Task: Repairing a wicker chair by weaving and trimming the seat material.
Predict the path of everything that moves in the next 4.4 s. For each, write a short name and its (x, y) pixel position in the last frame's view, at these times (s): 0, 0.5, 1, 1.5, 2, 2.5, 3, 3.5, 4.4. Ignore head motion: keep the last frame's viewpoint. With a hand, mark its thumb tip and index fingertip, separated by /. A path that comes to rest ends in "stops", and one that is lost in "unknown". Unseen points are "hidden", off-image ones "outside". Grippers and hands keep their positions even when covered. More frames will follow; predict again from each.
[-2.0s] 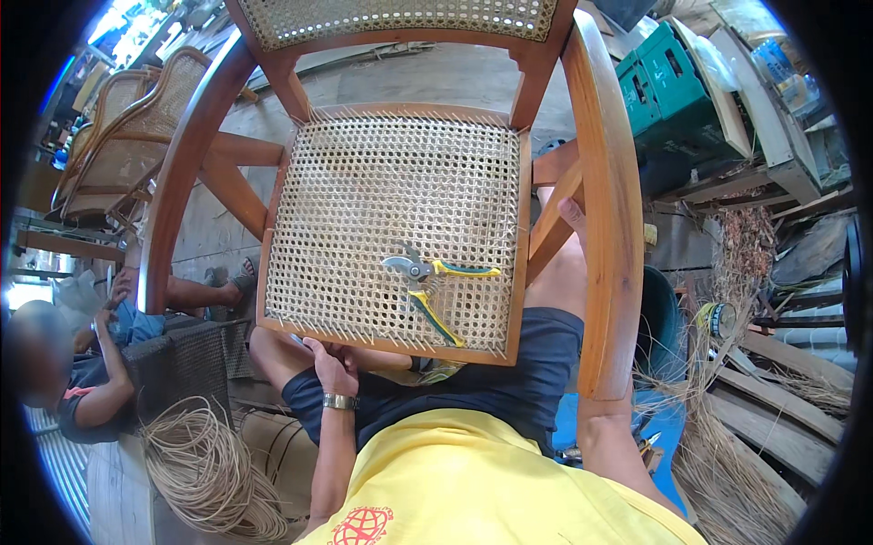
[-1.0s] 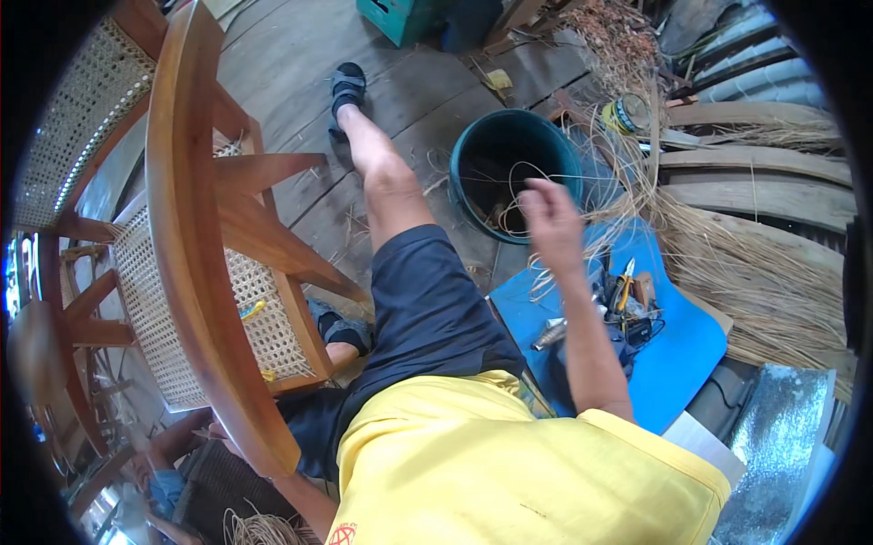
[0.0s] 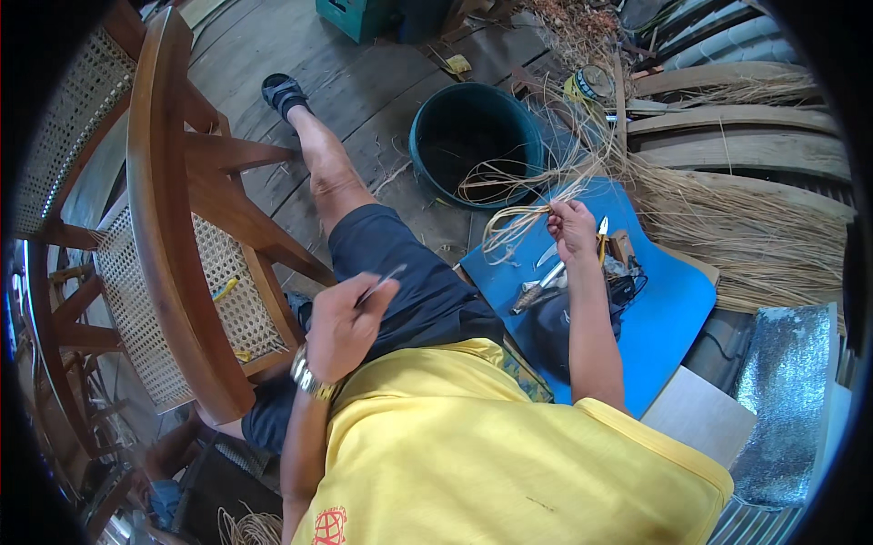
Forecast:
small pointed knife: (382, 283) (455, 238) (475, 270) (472, 271) (471, 274) (251, 494) (301, 431) (348, 373) (237, 421)
looped bunch of rattan strands: (535, 214) (526, 219) (526, 219) (530, 224) (533, 222) (550, 211) (499, 208) stops
single rattan strand: hidden hidden hidden (497, 274) (498, 265) (337, 358) (317, 338) (301, 320) (290, 324)
left hand: (389, 290)/(384, 294) (474, 267)/(474, 248) (492, 289)/(487, 290) (483, 286)/(481, 287) (477, 290)/(471, 292) (270, 479)/(262, 475) (185, 441)/(184, 431) (345, 389)/(344, 375) (256, 417)/(260, 416)
right hand: (553, 200)/(558, 202) (542, 209)/(548, 213) (536, 210)/(539, 206) (548, 207)/(551, 202) (552, 206)/(557, 203) (573, 198)/(573, 197) (541, 167)/(538, 153) (368, 373)/(349, 355) (422, 97)/(418, 86)

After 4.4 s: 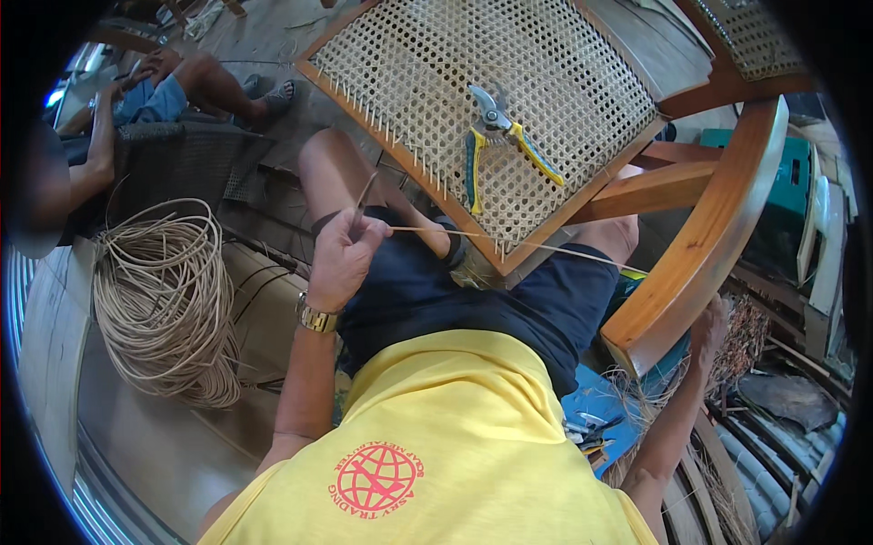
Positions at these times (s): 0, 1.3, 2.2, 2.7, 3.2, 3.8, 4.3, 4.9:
small pointed knife: (363, 198) hidden hidden (496, 261) (544, 319) (496, 293) (449, 268) (276, 272)
single rattan strand: (511, 243) (582, 283) (585, 270) (569, 247) (591, 266) (433, 202) (510, 239) (544, 299)
small whitish wad: hidden hidden (532, 268) (514, 250) (548, 294) (660, 354) (482, 276) hidden
left hand: (385, 225)/(384, 228) (537, 296)/(525, 298) (540, 288)/(531, 291) (511, 268)/(497, 265) (530, 313)/(525, 302) (339, 218)/(342, 232) (464, 296)/(468, 307) (195, 278)/(199, 283)
right hand: (698, 302)/(703, 296) (555, 429)/(568, 433) (535, 290)/(535, 264) (524, 265)/(513, 243) (561, 289)/(541, 285) (669, 358)/(665, 343) (497, 247)/(467, 252) (661, 348)/(660, 344)

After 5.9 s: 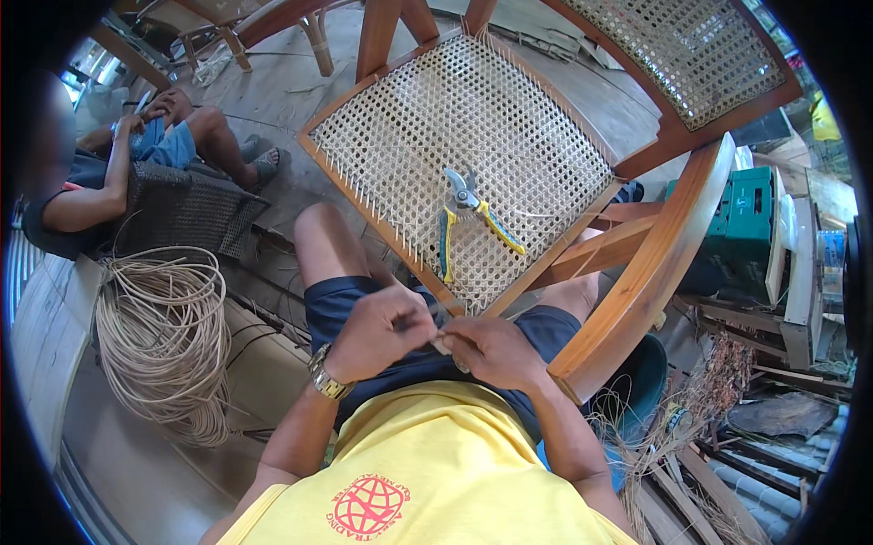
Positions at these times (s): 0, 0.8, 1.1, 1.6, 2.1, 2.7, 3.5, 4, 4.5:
small pointed knife: (363, 282) (399, 326) (260, 241) (410, 331) (415, 329) (421, 327) (416, 313) (412, 303) (356, 253)
single rattan strand: (439, 341) (475, 341) (387, 326) (504, 314) (480, 324) (507, 333) (478, 326) (459, 321) (450, 297)
small whitish wad: (453, 350) (555, 336) (641, 379) (431, 323) (546, 325) (457, 333) (561, 456) hidden hidden
left hand: (432, 329)/(423, 324) (403, 347)/(403, 359) (287, 263)/(298, 267) (432, 334)/(424, 334) (406, 315)/(394, 316) (434, 326)/(434, 332) (276, 211)/(290, 206) (442, 314)/(438, 313) (381, 260)/(400, 264)
right hand: (449, 341)/(443, 331) (569, 328)/(554, 328) (650, 374)/(641, 371) (439, 333)/(426, 309) (559, 330)/(549, 317) (464, 311)/(437, 306) (564, 446)/(558, 446) (539, 362)/(538, 341) (498, 319)/(494, 328)

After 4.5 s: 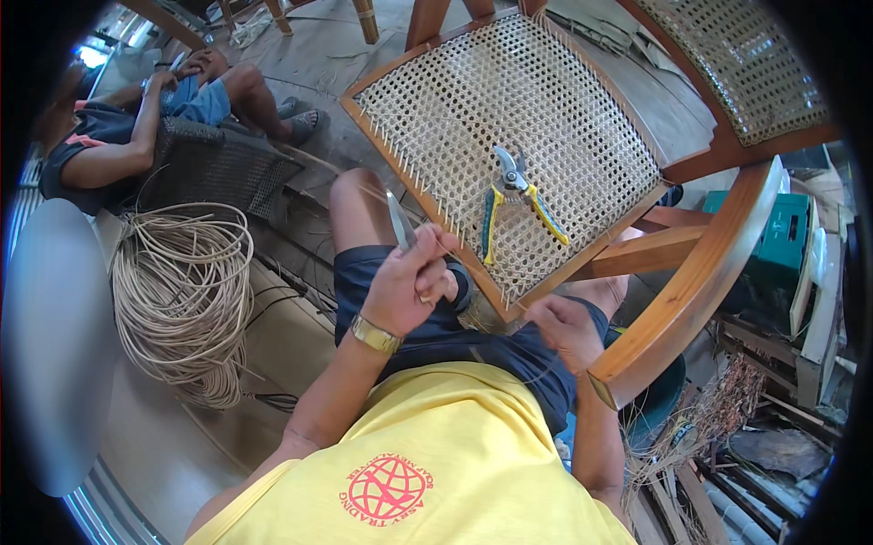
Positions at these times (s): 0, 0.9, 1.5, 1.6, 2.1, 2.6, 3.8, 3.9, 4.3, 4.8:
small pointed knife: (400, 222) (391, 217) (405, 235) (419, 240) (466, 266) (453, 192) (483, 217) (497, 247) (538, 351) (547, 336)
single rattan strand: (491, 279) (535, 308) (471, 281) (488, 295) (500, 292) (537, 257) (513, 273) (527, 305) (608, 369) (598, 340)
left hand: (425, 233)/(444, 239) (426, 224)/(422, 216) (436, 244)/(429, 237) (448, 251)/(440, 245) (490, 266)/(481, 265) (474, 200)/(467, 206) (511, 229)/(503, 231) (530, 275)/(525, 275) (532, 354)/(535, 352) (543, 349)/(540, 351)
right hand: (535, 309)/(529, 317) (636, 395)/(645, 385) (535, 322)/(544, 298) (501, 312)/(504, 292) (520, 314)/(517, 310) (595, 312)/(592, 318) (625, 339)/(624, 328) (594, 350)/(591, 332) (553, 366)/(554, 362) (606, 488)/(608, 488)

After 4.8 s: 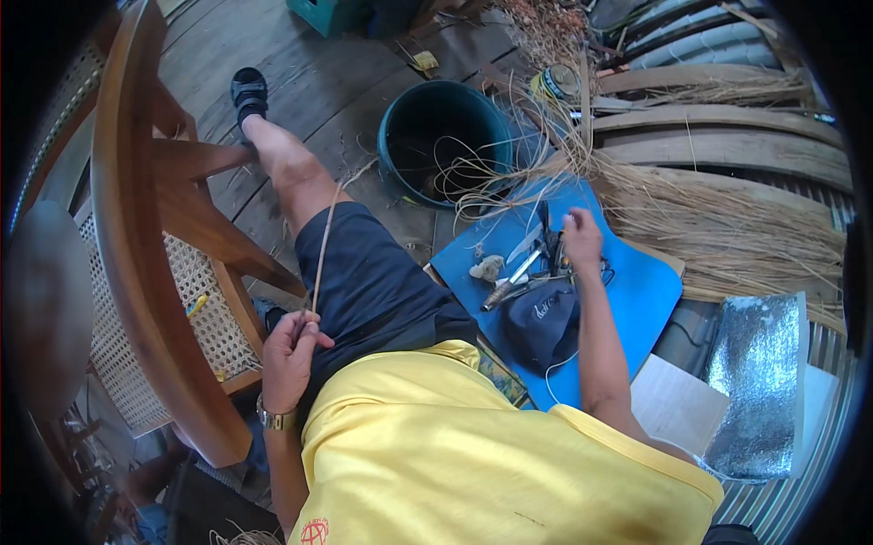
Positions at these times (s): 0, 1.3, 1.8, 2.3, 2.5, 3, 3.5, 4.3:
small pointed knife: (300, 320) (282, 318) hidden hidden hidden hidden hidden hidden
single rattan strand: (325, 245) (316, 248) (313, 264) (324, 266) (322, 269) (311, 270) (316, 281) (197, 482)
flat blade with white handle: hidden hidden hidden (584, 333) (531, 317) (349, 304) (388, 254) (522, 121)
left hand: (313, 327)/(318, 327) (297, 319)/(302, 324) (304, 327)/(307, 330) (305, 328)/(306, 334) (306, 327)/(309, 335) (297, 342)/(302, 345) (269, 395)/(271, 392) (216, 509)/(220, 509)
right hand: (563, 217)/(566, 212) (529, 280)/(527, 285) (527, 271)/(531, 271) (566, 309)/(566, 321) (519, 282)/(499, 280) (329, 280)/(308, 293) (365, 226)/(348, 230) (500, 76)/(485, 77)

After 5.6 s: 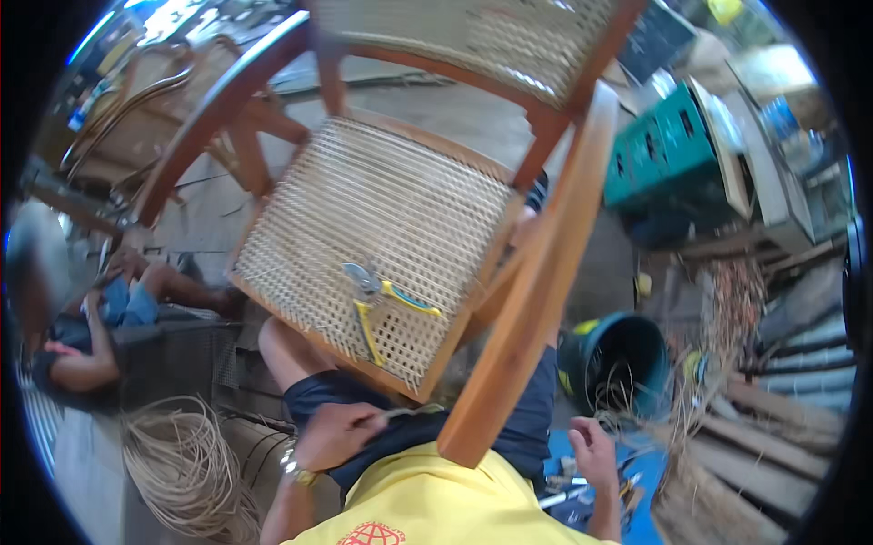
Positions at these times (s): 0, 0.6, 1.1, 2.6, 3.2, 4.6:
small pointed knife: hidden (374, 395) (416, 389) hidden hidden (381, 353)
single rattan strand: (409, 411) (473, 376) (503, 375) (444, 380) (536, 379) (416, 375)
left hand: (378, 421)/(374, 420) (397, 400)/(387, 395) (419, 393)/(406, 394) (431, 384)/(430, 385) (409, 404)/(411, 396) (397, 354)/(380, 348)
right hand: (570, 444)/(571, 437) (580, 352)/(584, 350) (683, 326)/(688, 324) (454, 384)/(444, 371) (426, 398)/(418, 387) (433, 377)/(430, 376)

